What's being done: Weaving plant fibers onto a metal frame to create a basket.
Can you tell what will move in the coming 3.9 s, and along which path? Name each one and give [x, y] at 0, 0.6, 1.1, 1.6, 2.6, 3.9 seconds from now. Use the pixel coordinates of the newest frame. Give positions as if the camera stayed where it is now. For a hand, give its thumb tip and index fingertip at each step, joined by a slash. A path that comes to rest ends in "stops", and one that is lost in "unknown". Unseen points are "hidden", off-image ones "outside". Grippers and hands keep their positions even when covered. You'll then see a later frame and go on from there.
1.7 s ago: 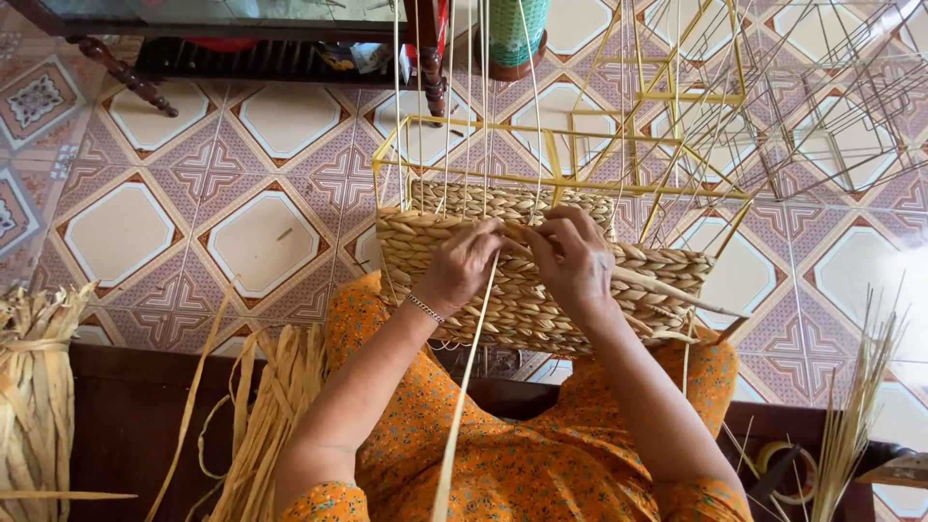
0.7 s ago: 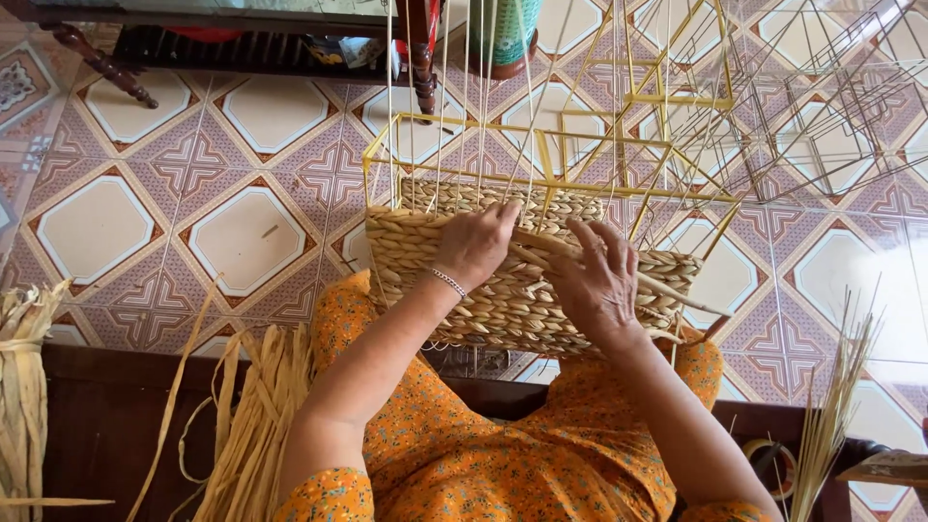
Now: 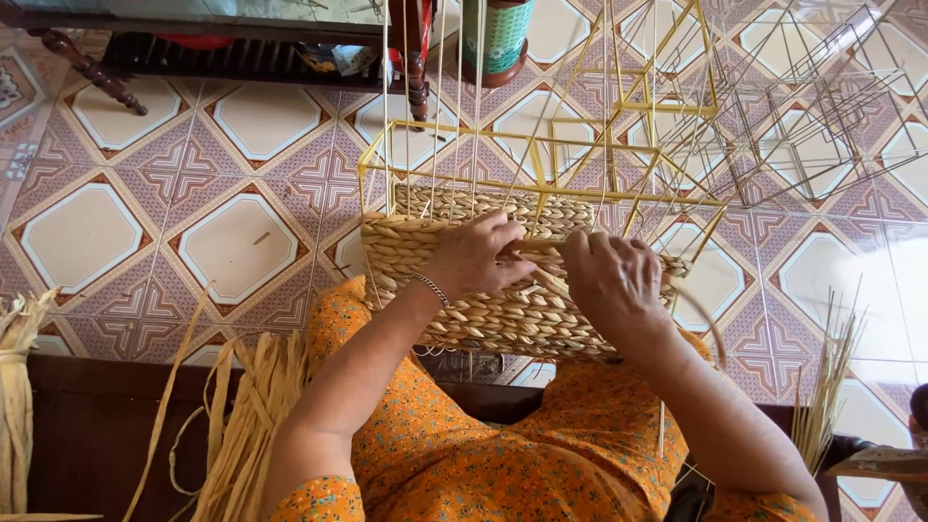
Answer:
left hand: [526, 266]/[518, 240] [514, 234]/[509, 229] [509, 205]/[508, 200] [531, 234]/[535, 223] [514, 230]/[514, 235] [538, 220]/[518, 229]
right hand: [572, 241]/[581, 249] [554, 232]/[577, 238] [554, 268]/[567, 238] [574, 238]/[569, 227] [530, 223]/[529, 206] [634, 260]/[610, 262]

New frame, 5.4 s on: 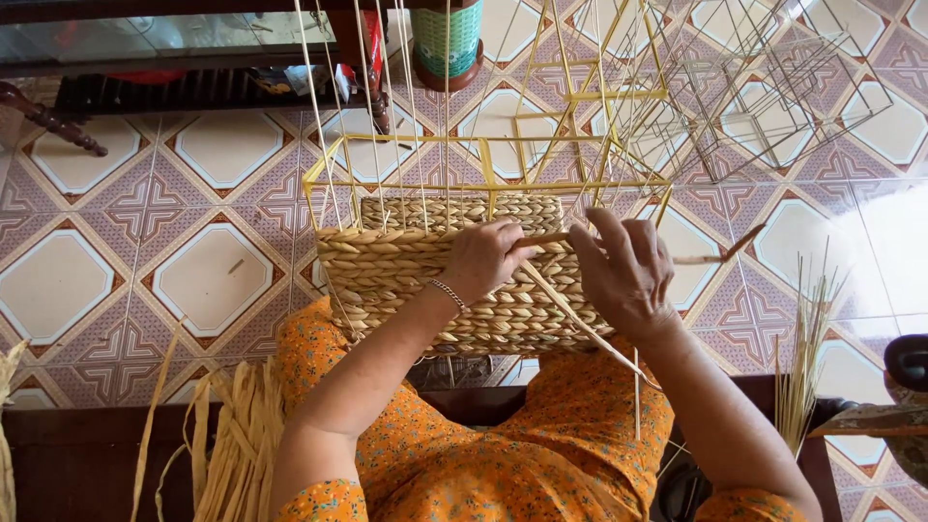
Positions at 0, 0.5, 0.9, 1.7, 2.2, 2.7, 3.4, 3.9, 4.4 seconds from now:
left hand: [532, 256]/[514, 248] [517, 243]/[514, 234] [501, 241]/[502, 239] [516, 231]/[544, 218] [551, 243]/[527, 248] [525, 235]/[517, 241] [536, 213]/[514, 214] [534, 229]/[534, 215] [552, 236]/[551, 226]
right hand: [575, 229]/[578, 221] [591, 236]/[597, 244] [536, 238]/[560, 241] [588, 248]/[591, 244] [593, 234]/[602, 238] [548, 239]/[575, 241] [580, 239]/[578, 239] [556, 242]/[563, 213] [566, 229]/[570, 217]

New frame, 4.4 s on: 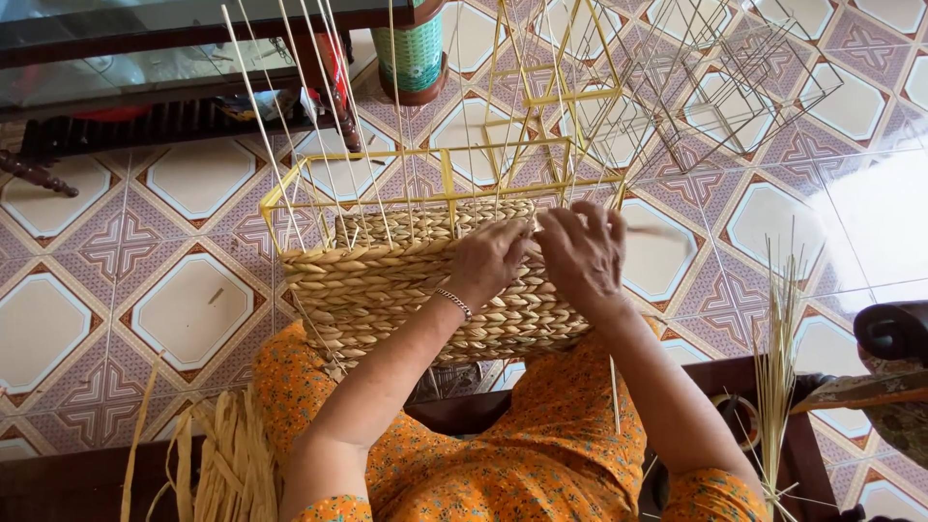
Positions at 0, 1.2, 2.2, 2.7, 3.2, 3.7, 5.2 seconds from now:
woven basket on yellow metal frame: [445, 274] [462, 268] [457, 256] [460, 259] [458, 264] [461, 270] [434, 278]
dried plant fiber strand: hidden hidden hidden [185, 500] [187, 455] [418, 315] [451, 362]
left hand: [527, 240]/[525, 230] [307, 251]/[295, 244] [239, 322]/[229, 312] [216, 443]/[208, 441] [215, 456]/[210, 454] [416, 322]/[419, 319] [499, 255]/[497, 259]
right hand: [539, 233]/[541, 220] [588, 231]/[611, 244] [596, 219]/[615, 225] [599, 218]/[616, 224] [594, 222]/[609, 228] [573, 233]/[589, 238] [511, 248]/[529, 244]

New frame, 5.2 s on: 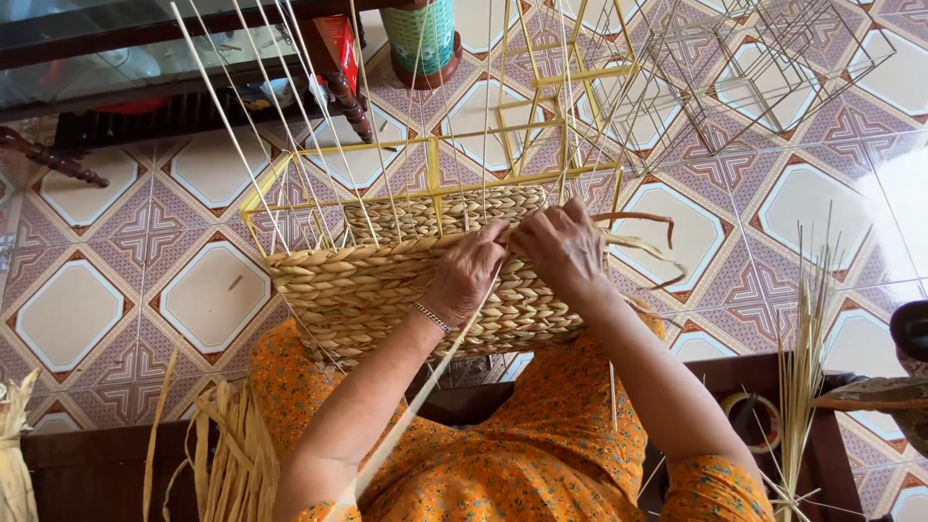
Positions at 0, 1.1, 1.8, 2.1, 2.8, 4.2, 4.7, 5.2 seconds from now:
dried plant fiber strand: [450, 355] [546, 240] [566, 271] [581, 244] [587, 235] [595, 239] [597, 235] [609, 253]
left hand: [499, 247]/[496, 251] [524, 252]/[539, 232] [527, 237]/[528, 236] [529, 213]/[527, 208] [537, 232]/[557, 214] [556, 213]/[549, 190] [553, 227]/[567, 205] [587, 252]/[584, 217]
right hand: [511, 240]/[530, 236] [573, 217]/[565, 213] [557, 230]/[583, 228] [567, 240]/[588, 237] [606, 235]/[609, 230] [593, 248]/[608, 232] [614, 236]/[626, 234] [613, 211]/[624, 216]

